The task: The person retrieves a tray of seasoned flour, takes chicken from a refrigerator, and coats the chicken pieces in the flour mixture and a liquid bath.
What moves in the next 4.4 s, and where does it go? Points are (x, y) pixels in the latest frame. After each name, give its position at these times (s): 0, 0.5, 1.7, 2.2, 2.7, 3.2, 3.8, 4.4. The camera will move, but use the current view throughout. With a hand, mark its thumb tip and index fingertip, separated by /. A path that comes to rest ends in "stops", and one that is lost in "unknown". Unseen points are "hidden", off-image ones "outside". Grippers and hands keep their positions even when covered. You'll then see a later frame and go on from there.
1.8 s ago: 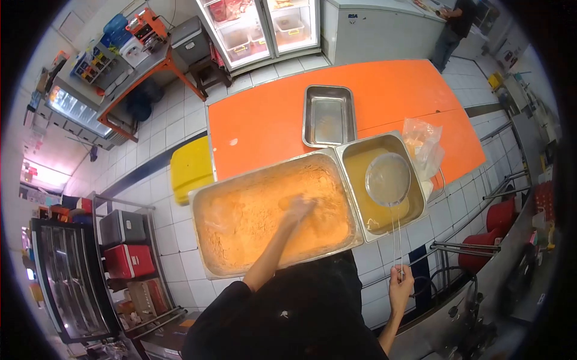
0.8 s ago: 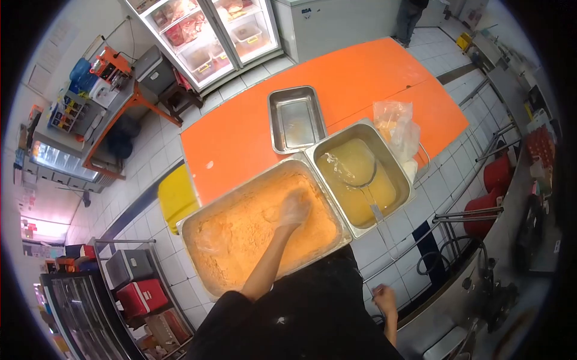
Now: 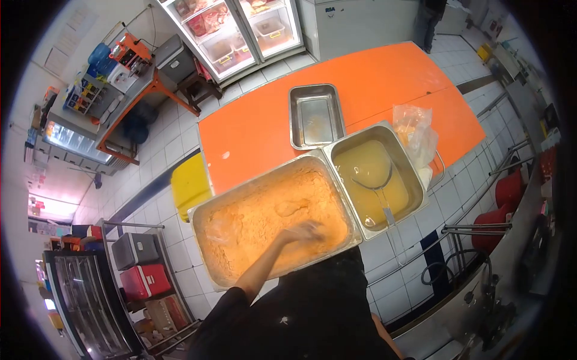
flour-coated chicken drumstick: (289, 208) hidden (297, 209) (302, 212) (307, 215) (299, 211) (307, 210) (302, 203)
left hand: (321, 235)/(319, 226) (293, 198)/(290, 193) (304, 212)/(297, 203) (281, 202)/(275, 199) (310, 219)/(298, 208) (318, 231)/(311, 231) (314, 212)/(309, 209) (307, 204)/(304, 201)

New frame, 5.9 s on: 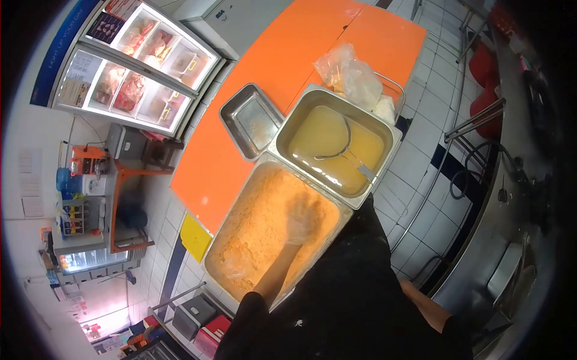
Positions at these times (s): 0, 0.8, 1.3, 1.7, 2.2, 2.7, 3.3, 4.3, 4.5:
flour-coated chicken drumstick: hidden hidden (276, 191) (273, 190) (270, 189) (274, 185) hidden (284, 182) (281, 180)
left hand: (318, 214)/(310, 196) (318, 203)/(301, 187) (284, 189)/(282, 186) (299, 198)/(286, 187) (273, 194)/(270, 190) (283, 186)/(274, 184) (295, 189)/(280, 178) (289, 184)/(274, 176) (283, 183)/(276, 179)

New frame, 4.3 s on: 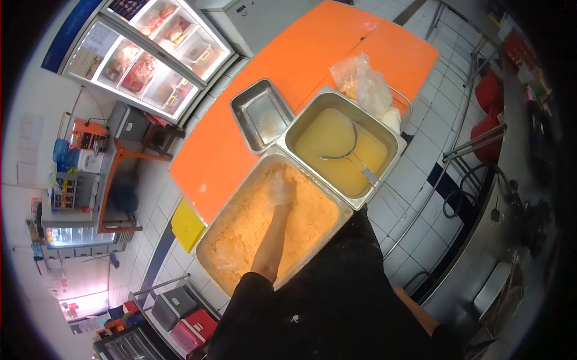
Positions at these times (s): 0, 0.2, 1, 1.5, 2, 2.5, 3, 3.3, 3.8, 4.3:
flour-coated chicken drumstick: (287, 177) (284, 175) (284, 174) (282, 177) (280, 181) (278, 182) (277, 183) (274, 187) hidden hidden
left hand: (291, 180)/(278, 170) (286, 178)/(279, 174) (288, 176)/(281, 178) (301, 188)/(293, 175) (285, 181)/(279, 187) (290, 176)/(278, 170) (273, 196)/(259, 192) (273, 200)/(266, 203) (264, 215)/(257, 222) (256, 219)/(252, 226)
right hand: (379, 288)/(381, 291) (379, 287)/(381, 290) (379, 286)/(380, 291) (376, 287)/(376, 291) (377, 286)/(378, 289) (379, 283)/(380, 285) (383, 279)/(384, 277) (343, 244)/(340, 239) (236, 207)/(237, 200) (237, 197)/(237, 193)

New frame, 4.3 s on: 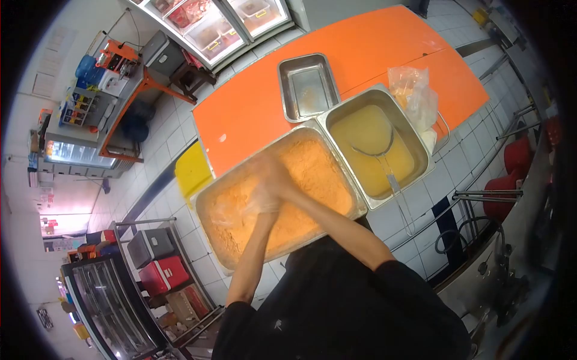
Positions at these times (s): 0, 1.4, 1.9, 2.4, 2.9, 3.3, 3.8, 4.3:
flour-coated chicken drumstick: hidden (307, 178) (301, 177) (276, 169) (313, 170) (306, 172) (309, 155) (313, 175)
left hand: (271, 186)/(264, 191) (329, 218)/(321, 216) (307, 182)/(302, 181) (287, 173)/(280, 175) (306, 169)/(298, 169) (291, 165)/(285, 170) (314, 160)/(308, 158) (317, 179)/(313, 167)
right hand: (263, 157)/(264, 153) (431, 188)/(425, 189) (430, 191)/(424, 192) (428, 194)/(422, 196) (426, 193)/(422, 194) (423, 192)/(419, 193) (425, 194)/(421, 194) (426, 203)/(422, 203)

